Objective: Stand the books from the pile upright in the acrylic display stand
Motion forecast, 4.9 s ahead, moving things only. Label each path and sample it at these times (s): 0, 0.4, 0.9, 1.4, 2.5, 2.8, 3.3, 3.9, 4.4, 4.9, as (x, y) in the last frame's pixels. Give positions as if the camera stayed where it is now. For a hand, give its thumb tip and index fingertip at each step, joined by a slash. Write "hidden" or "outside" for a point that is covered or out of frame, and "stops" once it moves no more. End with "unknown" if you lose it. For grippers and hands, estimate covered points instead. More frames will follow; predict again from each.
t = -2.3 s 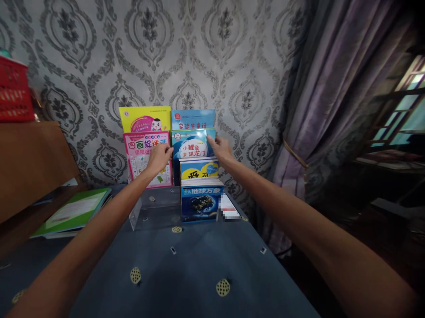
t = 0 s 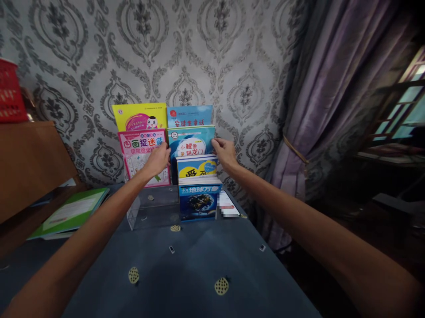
left hand: (170, 149)/(171, 153) (170, 150)/(171, 151) (170, 150)/(170, 151) (171, 149)/(170, 153) (145, 151)/(143, 156) (131, 151)/(132, 157) (98, 155)/(102, 157) (115, 166)/(118, 164) (124, 157)/(124, 152) (122, 160)/(120, 154)
right hand: (212, 140)/(208, 141) (211, 141)/(208, 139) (210, 140)/(208, 137) (209, 137)/(208, 125) (193, 147)/(186, 143) (192, 149)/(184, 144) (190, 152)/(183, 147) (192, 152)/(185, 147) stops

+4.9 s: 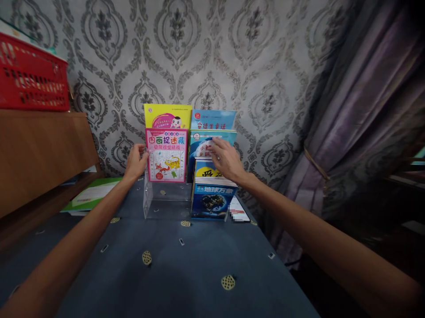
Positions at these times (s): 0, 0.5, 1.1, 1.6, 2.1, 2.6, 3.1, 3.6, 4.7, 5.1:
green hidden-picture book: (93, 194) (93, 194) (93, 194) (93, 194) (94, 194) (95, 196) (93, 219) (108, 260) (138, 276) (137, 277)
left hand: (147, 153)/(145, 148) (149, 151)/(147, 145) (145, 156)/(144, 150) (133, 186)/(134, 182) (111, 203)/(102, 193) (96, 214)/(104, 200) (99, 237)/(109, 227) (122, 280)/(135, 263) (142, 240)/(148, 234) (142, 240)/(148, 233)
right hand: (212, 154)/(206, 151) (214, 155)/(207, 152) (215, 157)/(208, 154) (186, 214)/(175, 212) (160, 243)/(151, 242) (159, 250)/(149, 250) (159, 250)/(148, 251) (156, 251)/(146, 249) (152, 240)/(148, 229) (151, 240)/(148, 229)

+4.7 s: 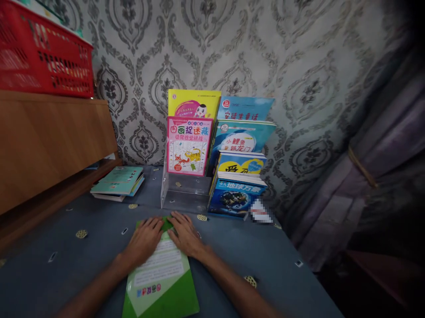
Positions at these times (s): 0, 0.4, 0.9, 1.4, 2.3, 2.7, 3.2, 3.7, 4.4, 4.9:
green hidden-picture book: (160, 264) (160, 265) (158, 272) (168, 270) (169, 268) (169, 267) (169, 266) (169, 270) (159, 307) (159, 304)
left hand: (159, 229)/(164, 223) (159, 229)/(165, 223) (165, 232)/(171, 225) (172, 228)/(179, 224) (152, 213)/(157, 203) (157, 219)/(161, 208) (160, 219)/(163, 215) (161, 221)/(164, 220) (168, 229)/(161, 236) (169, 228)/(160, 239)
right hand: (169, 230)/(166, 219) (169, 231)/(166, 219) (175, 236)/(172, 223) (189, 240)/(187, 225) (154, 233)/(151, 226) (168, 226)/(157, 222) (193, 242)/(185, 232) outside/(183, 279) outside outside/(172, 317)

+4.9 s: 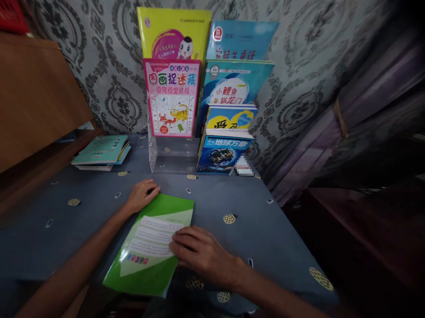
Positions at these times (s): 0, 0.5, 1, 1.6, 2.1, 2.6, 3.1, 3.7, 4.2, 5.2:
green hidden-picture book: (154, 240) (169, 178) (179, 172) (182, 179) (187, 196) (181, 200) (170, 210) stops
left hand: (160, 187)/(154, 197) (137, 170)/(157, 181) (171, 173)/(170, 172) (161, 171)/(162, 169) (172, 177)/(174, 182) (172, 180)/(169, 187) (164, 185)/(160, 191) (195, 223)/(192, 203) (192, 220)/(193, 204) (202, 216)/(201, 205)
right hand: (173, 262)/(168, 247) (199, 177)/(200, 193) (189, 181)/(184, 177) (195, 184)/(186, 181) (220, 165)/(207, 171) (211, 171)/(208, 176) (196, 186)/(197, 189) (197, 191)/(196, 192) (202, 187)/(201, 192) (206, 202)/(202, 195)

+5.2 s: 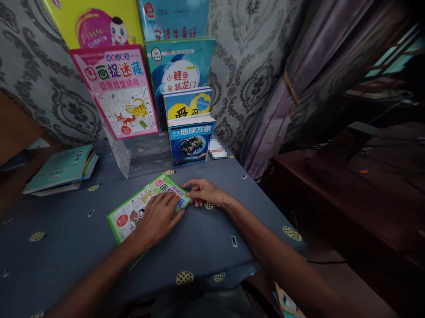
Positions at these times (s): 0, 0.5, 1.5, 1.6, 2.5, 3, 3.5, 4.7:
green hidden-picture book: (147, 213) (154, 219) (155, 217) (155, 218) (156, 217) (162, 214) (161, 214) (134, 177)
left hand: (182, 210)/(180, 199) (173, 253)/(174, 225) (180, 248)/(181, 232) (180, 247)/(181, 232) (132, 189)/(135, 190) (142, 194)/(141, 190) (141, 197)/(140, 188) (116, 177)/(115, 168)
right hand: (184, 195)/(181, 189) (179, 177)/(176, 175) (171, 192)/(171, 188) (170, 195)/(170, 191) (169, 193)/(172, 197) (173, 191)/(176, 193) (172, 190)/(174, 193) (151, 170)/(157, 172)

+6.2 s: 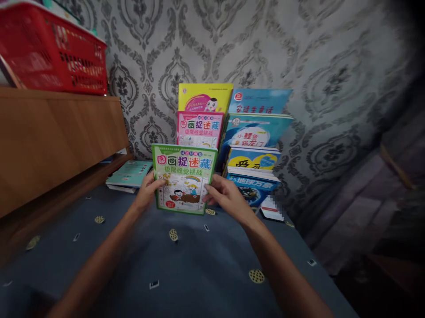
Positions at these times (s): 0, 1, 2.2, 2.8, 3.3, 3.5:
green hidden-picture book: (183, 180) (192, 209) (197, 133) (199, 141) stops
left hand: (166, 180)/(168, 173) (171, 210)/(177, 208) (182, 138)/(183, 125) (185, 140)/(179, 125) (181, 144)/(179, 126) (181, 145)/(180, 127)
right hand: (203, 186)/(201, 186) (210, 220)/(205, 223) (213, 135)/(210, 134) (218, 136)/(222, 121) (213, 150)/(210, 140) (209, 153)/(205, 144)

